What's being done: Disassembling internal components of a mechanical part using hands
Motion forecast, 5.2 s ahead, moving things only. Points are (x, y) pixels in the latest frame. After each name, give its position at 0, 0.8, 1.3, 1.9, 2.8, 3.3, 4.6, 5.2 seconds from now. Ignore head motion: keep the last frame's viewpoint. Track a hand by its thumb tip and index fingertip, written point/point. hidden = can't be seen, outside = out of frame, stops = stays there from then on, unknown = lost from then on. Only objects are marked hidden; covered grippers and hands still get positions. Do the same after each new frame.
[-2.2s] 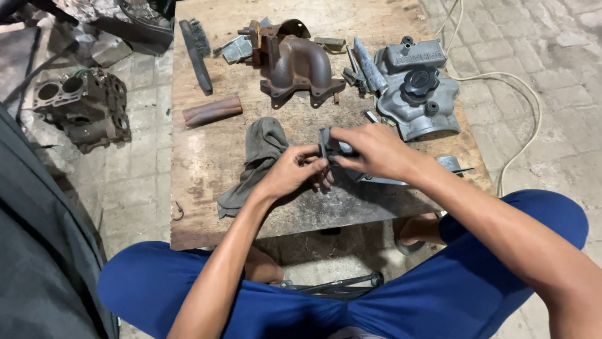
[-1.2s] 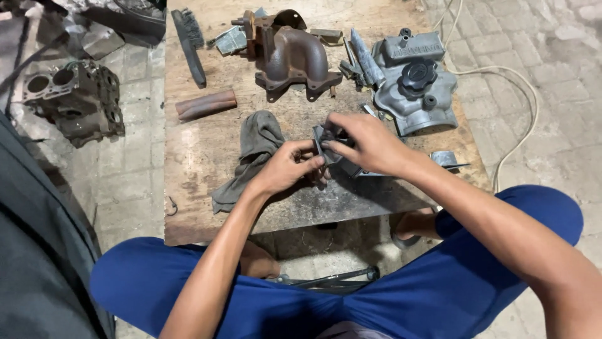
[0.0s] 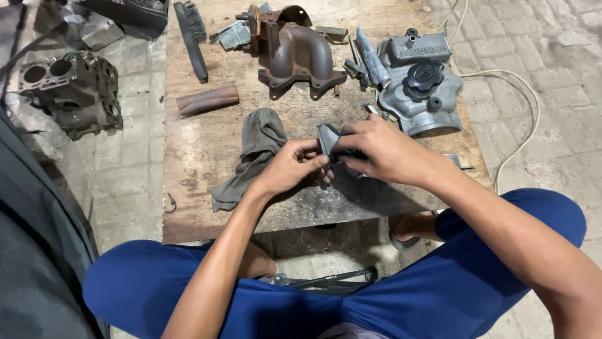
right hand: (347, 163)/(343, 153) (340, 165)/(337, 145) (341, 165)/(339, 148) (337, 158)/(336, 137) (352, 148)/(355, 144) (347, 159)/(344, 147) (332, 161)/(336, 145) (338, 159)/(342, 144)

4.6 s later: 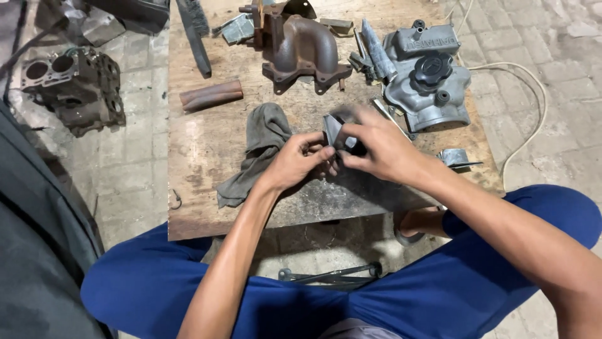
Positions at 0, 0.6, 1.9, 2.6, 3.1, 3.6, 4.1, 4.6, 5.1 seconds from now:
right hand: (336, 158)/(340, 141) (342, 156)/(346, 141) (342, 150)/(345, 136) (343, 150)/(339, 135) (349, 158)/(329, 124) (342, 151)/(327, 120) (343, 155)/(335, 120) (347, 158)/(331, 121) (349, 151)/(333, 120)

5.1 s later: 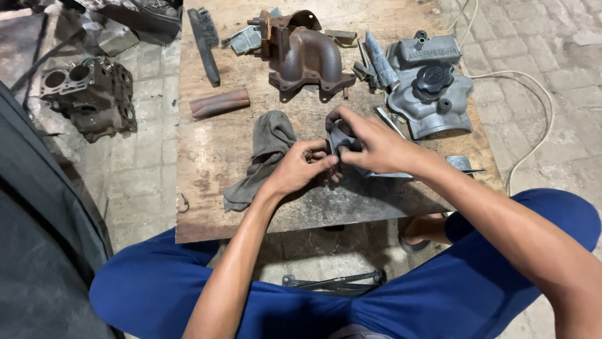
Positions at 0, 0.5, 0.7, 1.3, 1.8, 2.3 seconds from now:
right hand: (350, 155)/(334, 125) (350, 161)/(329, 121) (346, 163)/(326, 119) (343, 168)/(317, 129) (340, 153)/(320, 127) (339, 152)/(323, 138)

